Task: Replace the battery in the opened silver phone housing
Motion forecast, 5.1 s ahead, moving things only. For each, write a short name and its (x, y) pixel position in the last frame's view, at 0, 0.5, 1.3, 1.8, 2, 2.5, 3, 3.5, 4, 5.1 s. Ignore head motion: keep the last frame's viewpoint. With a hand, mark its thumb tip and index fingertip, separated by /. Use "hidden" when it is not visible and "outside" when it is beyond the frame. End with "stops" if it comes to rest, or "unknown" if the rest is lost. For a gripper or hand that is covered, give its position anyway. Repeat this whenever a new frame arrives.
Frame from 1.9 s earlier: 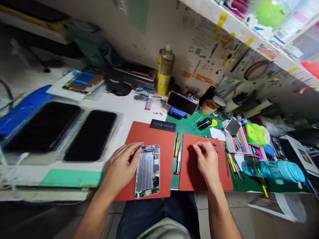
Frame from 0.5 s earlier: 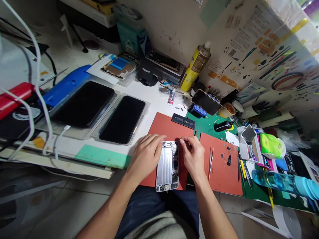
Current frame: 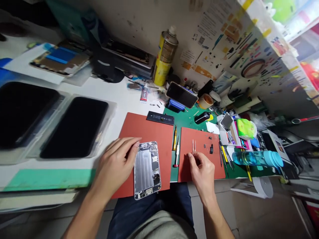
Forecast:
metal tweezers: (193, 149) (197, 154) (178, 144) (171, 142) (171, 143) (170, 149) (174, 151) (173, 146) stops
left hand: (139, 145)/(143, 140) (138, 146)/(142, 141) (137, 148)/(149, 147) (138, 149)/(150, 146) (138, 149)/(149, 145) (136, 148)/(146, 144) (139, 150)/(150, 146) stops
right hand: (192, 153)/(189, 157) (201, 160)/(197, 163) (174, 143)/(176, 142) (166, 139)/(169, 142) (167, 139)/(169, 142) (164, 149)/(163, 147) (169, 152)/(169, 149) (170, 149)/(170, 147) (169, 148)/(168, 147) (168, 148)/(168, 148)

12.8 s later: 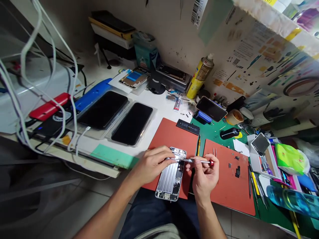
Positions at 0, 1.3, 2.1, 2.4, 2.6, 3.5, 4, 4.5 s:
silver screwdriver with red cap: (195, 161) (195, 161) (195, 161) (195, 162) (204, 163) (194, 149) stops
right hand: (198, 159)/(206, 158) (196, 158)/(205, 159) (195, 159)/(203, 158) (196, 158)/(204, 157) (201, 159)/(213, 158) (192, 148)/(199, 140) (190, 149)/(197, 142) (188, 149)/(195, 142)

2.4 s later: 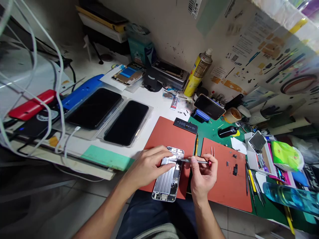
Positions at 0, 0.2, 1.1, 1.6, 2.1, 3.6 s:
silver screwdriver with red cap: (193, 161) (202, 162) (191, 149) (192, 150) (190, 150) (184, 150)
left hand: (172, 160)/(173, 158) (170, 161)/(174, 159) (171, 163)/(176, 159) (170, 163)/(175, 162) (170, 163)/(174, 165) (169, 166)/(172, 170)
right hand: (193, 158)/(202, 157) (199, 159)/(212, 157) (190, 148)/(197, 140) (188, 149)/(195, 142) (186, 149)/(193, 142) (181, 147)/(182, 150)

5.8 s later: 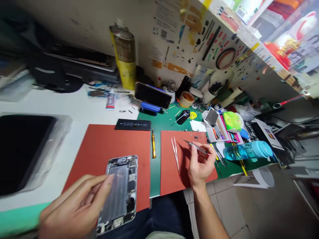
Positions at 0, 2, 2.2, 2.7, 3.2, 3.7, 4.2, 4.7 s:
opened silver phone housing: (119, 193) hidden (115, 196) stops
silver screwdriver with red cap: (196, 147) (151, 171) stops
right hand: (193, 148)/(201, 145) (151, 170)/(159, 160) (153, 171)/(163, 160) (151, 173)/(160, 163) stops

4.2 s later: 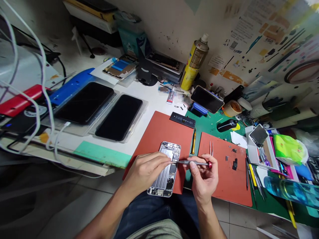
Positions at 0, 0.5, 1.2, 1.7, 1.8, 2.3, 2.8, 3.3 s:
silver screwdriver with red cap: (193, 163) (193, 162) (197, 162) (197, 163) (197, 162) (201, 180) (192, 182) (182, 184)
left hand: (168, 161)/(172, 162) (168, 162)/(172, 163) (142, 156)/(140, 138) (123, 155)/(116, 136) (130, 174)/(131, 154) (150, 189)/(160, 178) (160, 201)/(163, 179) (137, 177)/(132, 159)
right hand: (193, 163)/(201, 158) (193, 163)/(201, 157) (196, 163)/(204, 156) (195, 163)/(203, 157) (196, 163)/(204, 157) (202, 181)/(208, 172) unknown

